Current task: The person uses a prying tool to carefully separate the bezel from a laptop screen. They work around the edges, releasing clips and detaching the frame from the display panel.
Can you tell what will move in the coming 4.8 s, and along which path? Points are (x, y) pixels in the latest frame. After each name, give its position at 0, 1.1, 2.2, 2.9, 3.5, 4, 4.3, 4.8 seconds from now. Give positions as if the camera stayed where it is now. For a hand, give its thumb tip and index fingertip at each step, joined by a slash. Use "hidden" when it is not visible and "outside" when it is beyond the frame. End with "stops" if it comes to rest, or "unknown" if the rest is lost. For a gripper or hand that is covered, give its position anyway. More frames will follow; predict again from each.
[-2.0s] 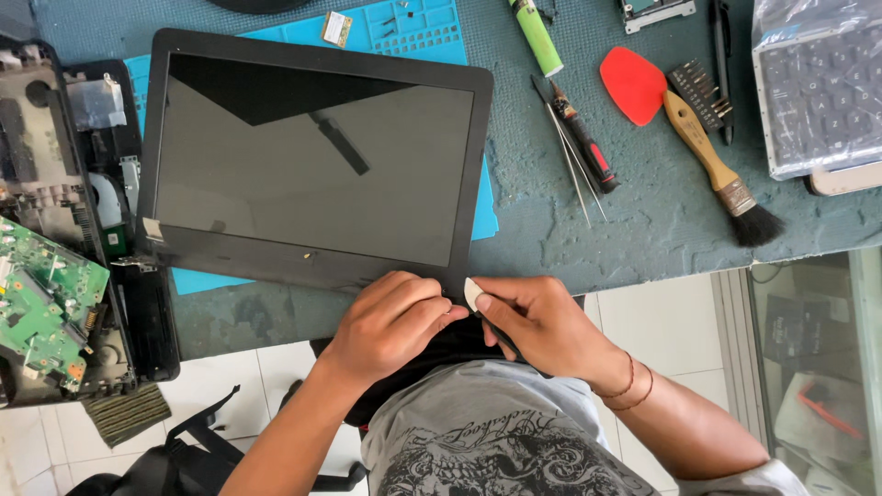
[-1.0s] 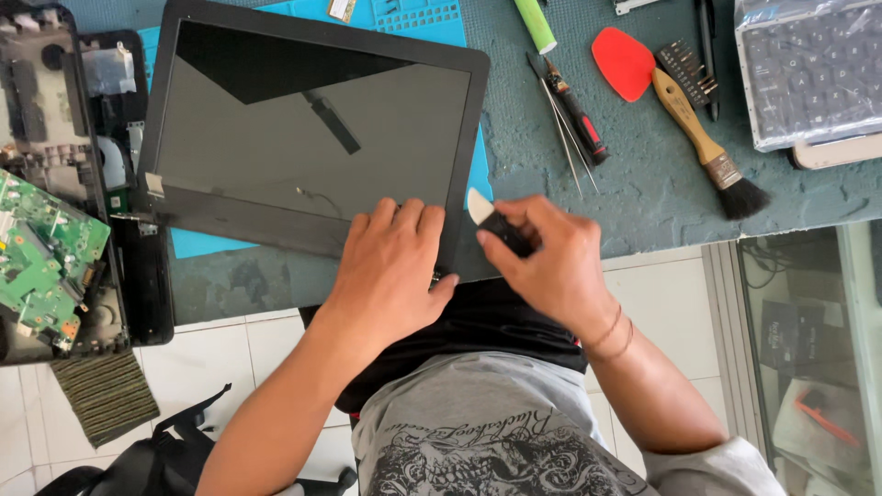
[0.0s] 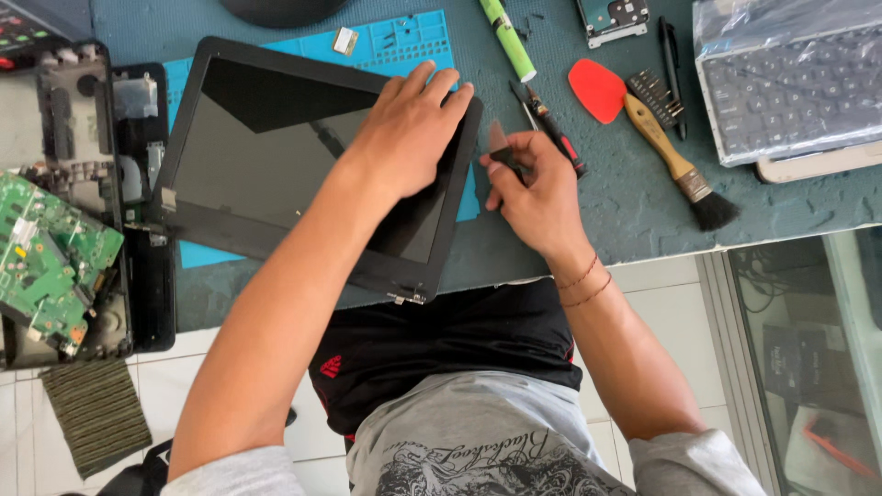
laptop screen with black bezel: (314, 165) (329, 201) (325, 189) (326, 179) (313, 154) (319, 166) stops
left hand: (422, 139)/(463, 94) (440, 104)/(466, 107) (435, 117)/(476, 113) (434, 111)/(437, 115) (417, 289)/(404, 256) (441, 303)/(413, 270) (438, 301)/(404, 271) (433, 317)/(388, 268)
right hand: (494, 165)/(499, 154) (471, 175)/(476, 143) (447, 187)/(468, 147) (488, 163)/(498, 138) (437, 271)/(426, 245) (433, 288)/(428, 253) (443, 287)/(432, 256) (446, 269)/(440, 259)

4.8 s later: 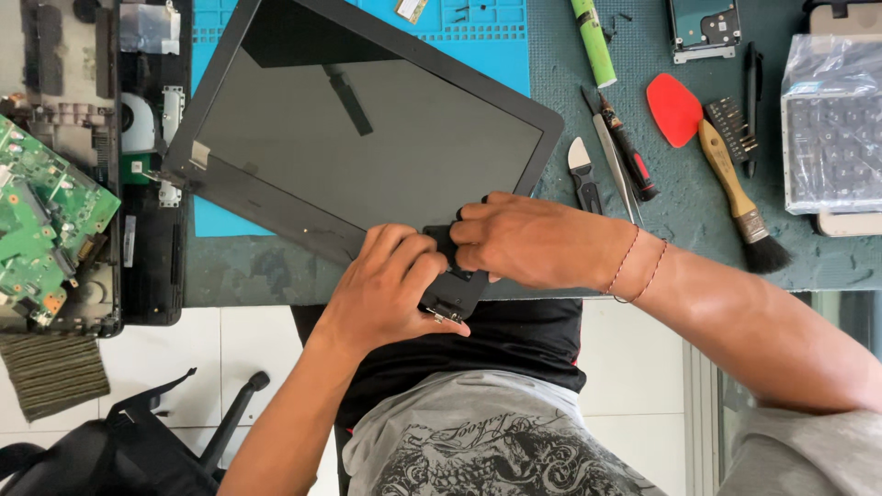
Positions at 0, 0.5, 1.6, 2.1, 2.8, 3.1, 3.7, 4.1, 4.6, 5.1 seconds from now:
laptop screen with black bezel: (365, 146) (364, 147) (364, 144) (364, 149) (363, 142) (360, 146) (363, 153) (364, 153) (364, 164) (367, 163)
black-handled pry tool with metal blade: (586, 182) (586, 182) (586, 182) (586, 182) (586, 182) (585, 180) (571, 220) (557, 223) (553, 222) (542, 203)
left hand: (476, 329)/(435, 270) (478, 332)/(430, 278) (478, 331)/(429, 282) (476, 326)/(429, 277) (477, 316)/(441, 277) (478, 315)/(455, 273) (472, 337)/(415, 260) (460, 342)/(407, 261) (455, 356)/(403, 274) (192, 162)/(199, 163)
right hand: (490, 277)/(485, 265) (489, 280)/(480, 262) (469, 318)/(479, 283) (477, 317)/(470, 272) (540, 231)/(560, 195) (570, 199)/(594, 166) (558, 212)/(569, 204) (546, 220)/(560, 210) (536, 222)/(551, 211) (505, 202)/(556, 215)

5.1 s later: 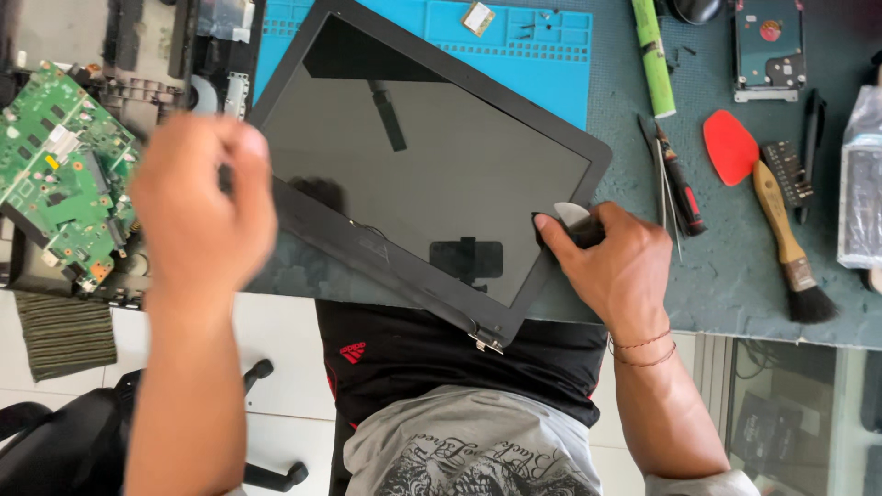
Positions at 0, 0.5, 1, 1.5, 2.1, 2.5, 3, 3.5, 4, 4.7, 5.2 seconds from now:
laptop screen with black bezel: (411, 168) (420, 170) (424, 167) (423, 164) (429, 159) (422, 144) (428, 155) (437, 157) (468, 171) (456, 162) (458, 161)
black-handled pry tool with metal blade: (583, 227) (585, 208) (590, 205) (589, 209) (615, 208) (634, 214) (646, 305) (635, 325) (695, 344) (673, 337) (665, 340)
left hand: (254, 149)/(259, 151) (264, 133)/(238, 123) (270, 126)/(253, 115) (280, 102)/(277, 78) (326, 103)/(294, 79) (541, 305)/(520, 291) (539, 345)/(525, 299) (513, 339)/(503, 336) (534, 354)/(523, 342) (527, 322)/(514, 328) (517, 323)/(504, 345)
right hand: (543, 222)/(594, 241) (571, 219)/(604, 244) (575, 215)/(603, 241) (570, 216)/(596, 231) (575, 217)/(616, 246) (582, 221)/(619, 217) (577, 296)/(580, 273) (551, 319)/(560, 293) (565, 340)/(564, 308) (563, 328)/(574, 306) (557, 336)/(565, 314)

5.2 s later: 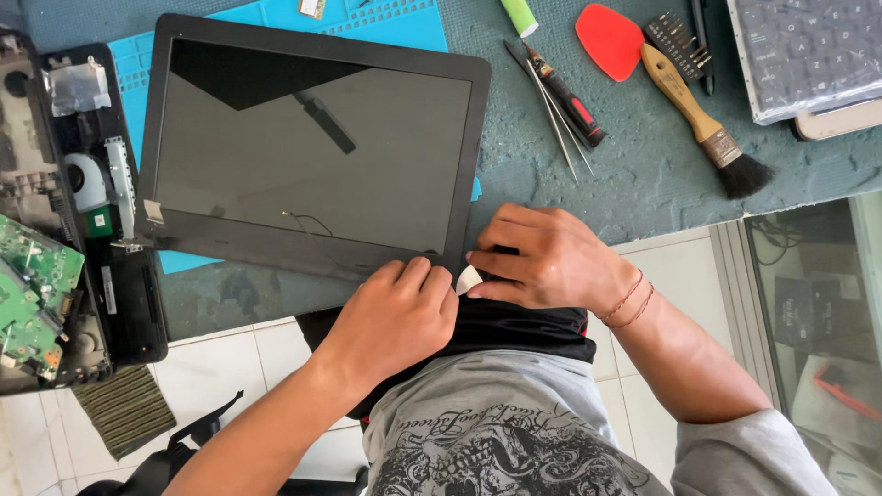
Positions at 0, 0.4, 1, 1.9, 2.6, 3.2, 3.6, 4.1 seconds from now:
black-handled pry tool with metal blade: (485, 269) (486, 270) (472, 273) (470, 256) (475, 231) (472, 235) (475, 231) (474, 226)
left hand: (430, 289)/(429, 313) (433, 290)/(433, 313) (417, 288)/(414, 304) (408, 288)/(412, 312) (411, 288)/(412, 309) (415, 291)/(414, 308) (413, 292)/(417, 305) (420, 292)/(418, 286)
right hand: (466, 290)/(477, 265) (465, 291)/(478, 266) (453, 293)/(469, 266) (453, 279)/(467, 244) (456, 258)/(477, 226) (456, 257)/(493, 225) (460, 255)/(479, 223) (458, 250)/(472, 217)

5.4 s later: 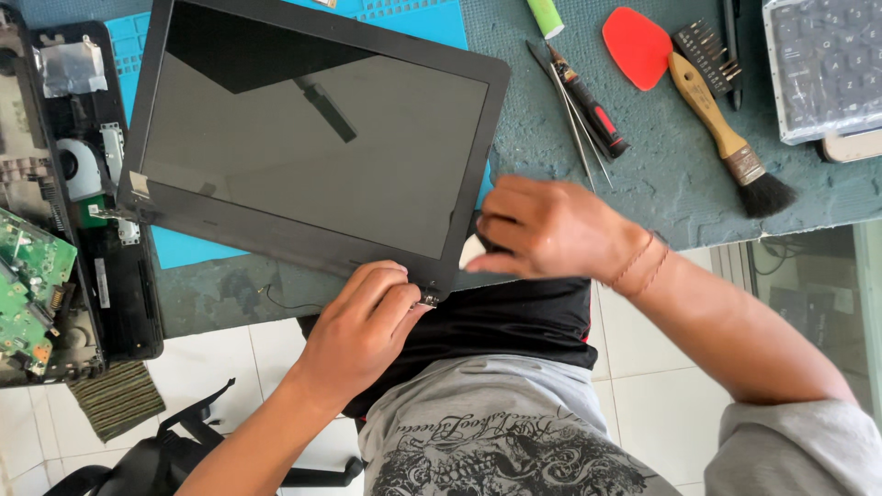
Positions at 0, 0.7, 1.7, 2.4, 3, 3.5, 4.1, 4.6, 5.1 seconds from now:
black-handled pry tool with metal blade: (484, 241) (463, 298) (451, 306) (451, 304) (449, 305) (451, 304) (485, 239) stops
left hand: (422, 298)/(412, 305) (415, 292)/(413, 304) (414, 294)/(417, 304) (413, 294)/(414, 300) (410, 291)/(413, 295) (411, 290)/(414, 292) (400, 288)/(410, 297) stops
right hand: (462, 274)/(497, 244) (444, 305)/(472, 287) (439, 311)/(461, 290) (442, 314)/(462, 290) (442, 313)/(464, 292) (445, 311)/(466, 294) (468, 266)/(482, 233) (471, 255)/(484, 225) (467, 256)/(481, 225)

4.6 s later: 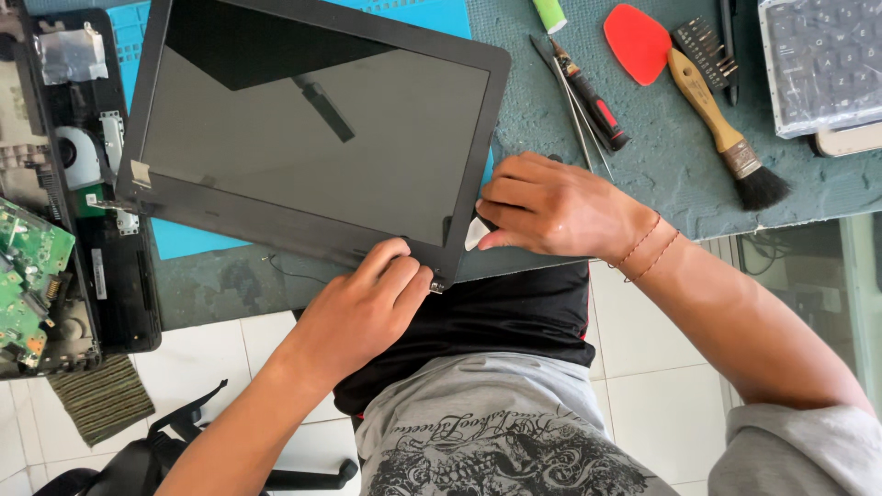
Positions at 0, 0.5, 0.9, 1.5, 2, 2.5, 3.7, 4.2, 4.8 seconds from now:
laptop screen with black bezel: (314, 121) (309, 125) (308, 124) (300, 127) stops
black-handled pry tool with metal blade: (488, 223) (483, 223) (483, 219) (480, 215) (481, 212) (480, 212) (476, 204) (480, 197) (479, 197)
left hand: (402, 275)/(410, 287) (401, 271)/(410, 286) (409, 273)/(410, 285) (411, 280)/(411, 289) (411, 281)/(411, 291) (416, 288)/(414, 287) (441, 269)/(429, 246) (442, 269)/(428, 251) (449, 255)/(428, 238)
right hand: (474, 243)/(487, 214) (470, 244)/(484, 214) (474, 242)/(477, 207) (472, 238)/(474, 204) (471, 234)/(476, 201) (469, 233)/(474, 202) (466, 224)/(469, 193) (469, 219)/(470, 188) (466, 218)/(475, 188)

